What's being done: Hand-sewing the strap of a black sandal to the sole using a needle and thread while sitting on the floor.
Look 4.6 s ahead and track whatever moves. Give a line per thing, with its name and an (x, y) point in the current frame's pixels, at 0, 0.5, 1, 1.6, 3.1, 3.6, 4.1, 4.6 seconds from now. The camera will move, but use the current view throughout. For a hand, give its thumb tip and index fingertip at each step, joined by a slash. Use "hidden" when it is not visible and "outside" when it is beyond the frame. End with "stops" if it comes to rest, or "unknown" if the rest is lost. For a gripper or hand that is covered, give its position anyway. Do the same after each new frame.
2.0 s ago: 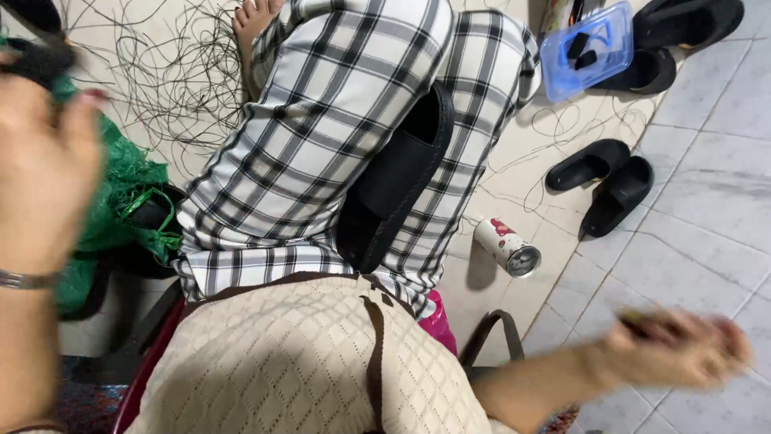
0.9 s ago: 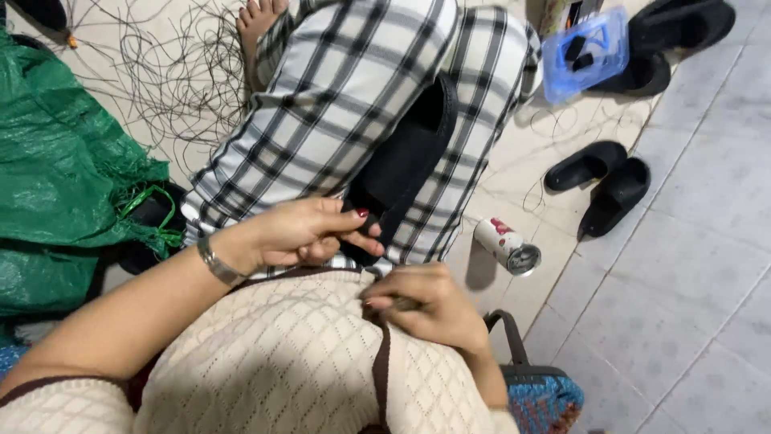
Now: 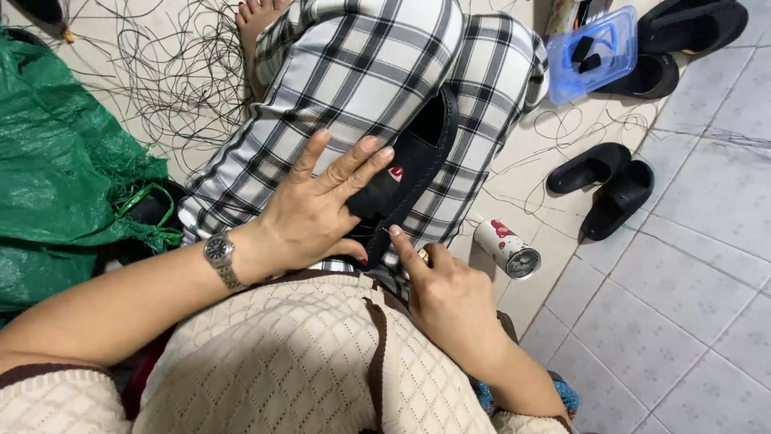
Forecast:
sewing awl with brass collar: (422, 253) (412, 254) (412, 255) (410, 253) (449, 278) (394, 261) (683, 396) (415, 273)
black stitching thread: (371, 231) (373, 232) (367, 242) (370, 238) (381, 243) (355, 253) (478, 282) (377, 253)
left hand: (363, 253)/(369, 207) (377, 266)/(403, 180) (350, 292)/(363, 286) (354, 254)/(361, 230) (305, 229)/(319, 192) (310, 289)/(341, 223) (41, 77)/(47, 102) (345, 226)/(329, 236)
right hand: (421, 272)/(397, 226) (404, 263)/(392, 239) (408, 257)/(407, 250) (403, 257)/(406, 250) (425, 258)/(427, 249) (382, 255)/(383, 248) (731, 417)/(724, 409) (385, 268)/(391, 268)

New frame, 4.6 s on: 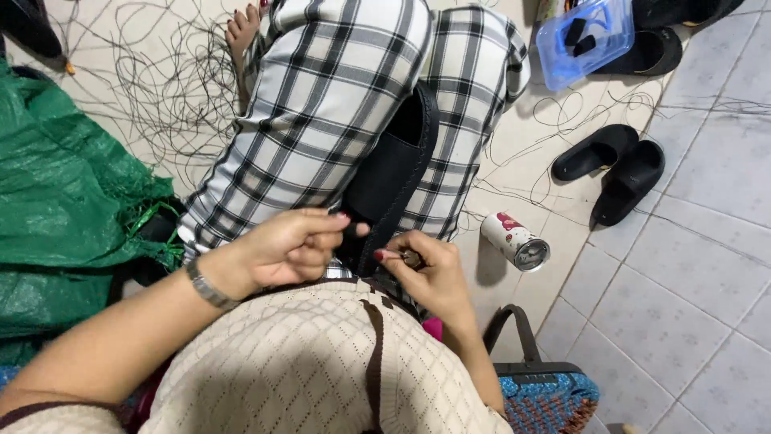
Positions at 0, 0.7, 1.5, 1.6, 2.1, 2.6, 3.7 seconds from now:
black slide sandal: (389, 176) (389, 176) (394, 160) (398, 164) (395, 168) (396, 165) (396, 172)
sewing awl with brass collar: (411, 258) (387, 303) (419, 236) (415, 232) (398, 227) (414, 232) (428, 245)
black stitching thread: (371, 241) (333, 244) (367, 215) (367, 217) (366, 215) (364, 218) (391, 236)
left hand: (338, 218)/(322, 229) (247, 231)/(276, 227) (368, 242)/(384, 165) (367, 244)/(382, 170) (372, 254)/(383, 165) (338, 267)/(348, 261) (364, 233)/(365, 213)
right hand: (380, 255)/(386, 254) (395, 315)/(369, 291) (420, 256)/(400, 203) (426, 255)/(396, 212) (400, 240)/(392, 225) (395, 288)/(385, 243) (401, 248)/(405, 237)

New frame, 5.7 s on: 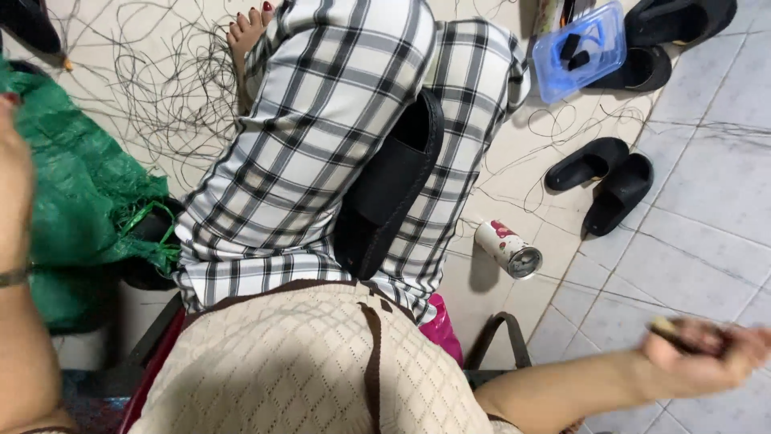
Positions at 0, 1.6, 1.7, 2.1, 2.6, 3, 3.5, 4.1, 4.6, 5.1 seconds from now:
black slide sandal: (389, 184) (389, 184) (389, 184) (401, 177) (404, 180) stops
sewing awl with brass collar: (687, 336) (424, 246) (423, 242) (428, 246) (415, 240) (399, 231) (410, 240) (409, 237) (448, 254) (426, 251)
black stitching thread: (482, 271) hidden hidden (375, 219) (375, 218) (372, 218) (376, 237) (373, 228) (401, 235) (382, 232)
right hand: (731, 343)/(748, 337) (422, 264)/(407, 224) (423, 256)/(405, 221) (431, 264)/(406, 218) (421, 259)/(404, 224) (407, 245)/(399, 221) (410, 250)/(408, 235) (409, 241)/(408, 236) (446, 268)/(431, 233) (427, 254)/(402, 225)

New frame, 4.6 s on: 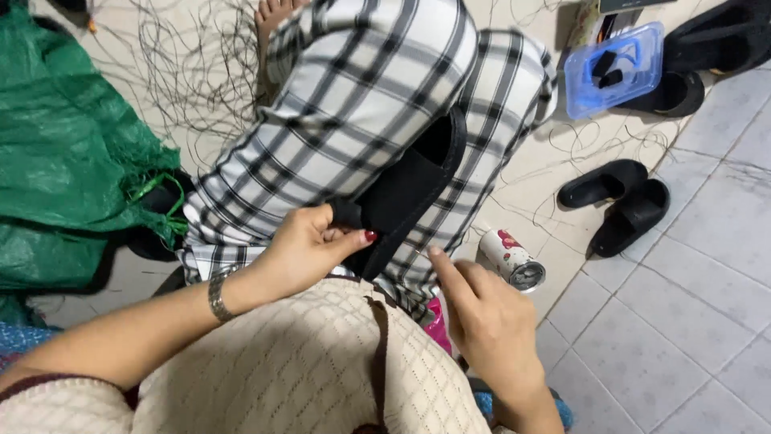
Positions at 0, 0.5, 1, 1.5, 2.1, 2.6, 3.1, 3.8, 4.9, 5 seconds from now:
sewing awl with brass collar: (451, 268) (429, 262) (404, 244) (406, 245) (442, 277) (466, 274) (618, 317) (433, 271) (394, 263) (395, 262)
black stitching thread: (404, 244) (385, 237) (380, 235) (380, 233) (400, 255) (414, 255) (473, 275) (398, 249) hidden hidden
left hand: (361, 248)/(352, 252) (369, 248)/(366, 236) (372, 243)/(369, 230) (365, 239)/(366, 224) (379, 242)/(360, 249) (359, 248)/(364, 236) (135, 127)/(100, 98) (367, 239)/(345, 246) (370, 223)/(359, 227) (368, 224)/(354, 229)
right hand: (447, 281)/(434, 245) (429, 265)/(405, 234) (414, 250)/(405, 236) (415, 248)/(406, 240) (412, 279)/(412, 274) (436, 273)/(429, 270) (641, 311)/(686, 322) (413, 266)/(421, 250) (380, 252)/(426, 200) (378, 252)/(419, 200)

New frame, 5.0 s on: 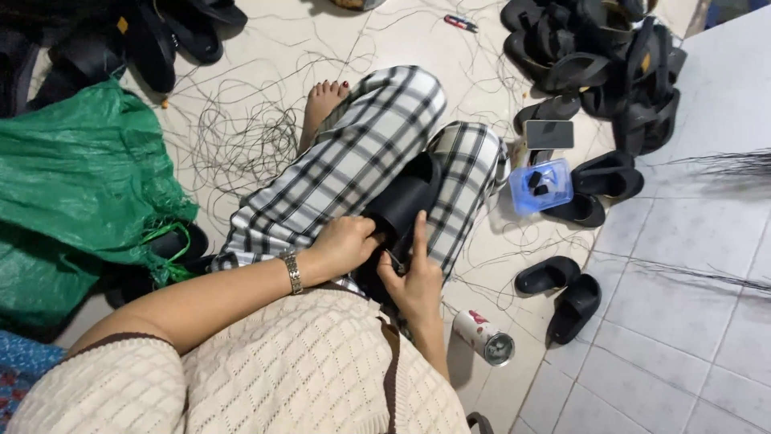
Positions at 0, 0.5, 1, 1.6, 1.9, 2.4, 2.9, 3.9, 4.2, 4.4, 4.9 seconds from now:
sewing awl with brass collar: (398, 263) (391, 320) (434, 252) (436, 250) (423, 248) (424, 251) (410, 248) stops
black stitching thread: hidden (371, 288) (373, 265) (374, 244) (352, 155) (352, 149) (343, 148) (370, 223) (378, 245) (395, 234) (394, 239)
left hand: (374, 241)/(361, 246) (350, 254)/(348, 258) unknown
right hand: (384, 256)/(421, 212) (383, 313)/(377, 307) (432, 269)/(425, 234) (435, 265)/(414, 229) (430, 263)/(412, 233) (414, 257)/(406, 237) (403, 256)/(402, 247) (417, 256)/(416, 239) (420, 252)/(420, 247) (419, 254)/(418, 245) (418, 254)/(419, 251)

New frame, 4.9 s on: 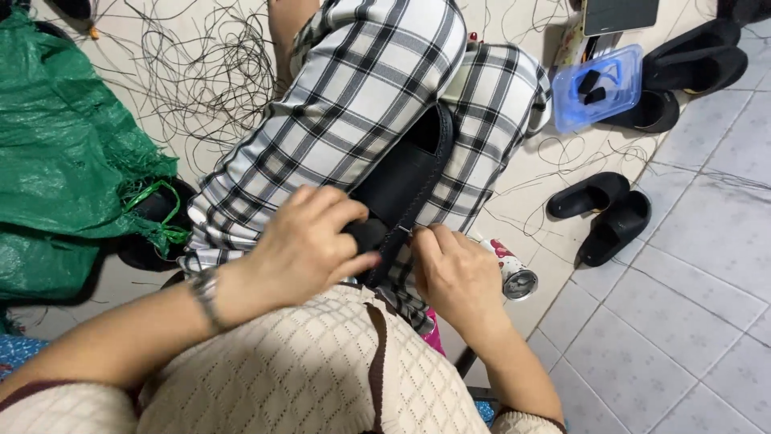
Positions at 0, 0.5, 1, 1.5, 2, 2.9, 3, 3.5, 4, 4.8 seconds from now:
black slide sandal: (401, 190) (401, 190) (398, 197) (398, 196) (398, 196) (398, 196) (398, 196) (398, 196) (419, 183) (408, 196)
sewing awl with brass collar: (412, 235) (411, 233) (473, 285) (448, 264) (485, 259) (667, 337) (572, 278) (423, 265) (435, 274) (487, 195)
black stitching thread: (388, 231) (379, 232) (410, 248) (410, 249) (417, 244) (470, 269) (454, 248) (377, 240) (415, 264) hidden
left hand: (371, 252)/(346, 244) (359, 243)/(369, 228) (358, 252)/(365, 240) (392, 225)/(372, 224) (372, 239)/(370, 203) (297, 211)/(297, 211) (348, 257)/(326, 253) (330, 263)/(294, 267) (396, 278)/(372, 269) (406, 278)/(423, 191)
right hand: (422, 242)/(423, 238) (422, 237)/(416, 227) (475, 307)/(445, 250) (409, 273)/(420, 268) (457, 258)/(452, 253) (692, 339)/(701, 334) (576, 273)/(575, 248) (402, 241)/(402, 250) (412, 264)/(463, 203) (489, 205)/(490, 192)

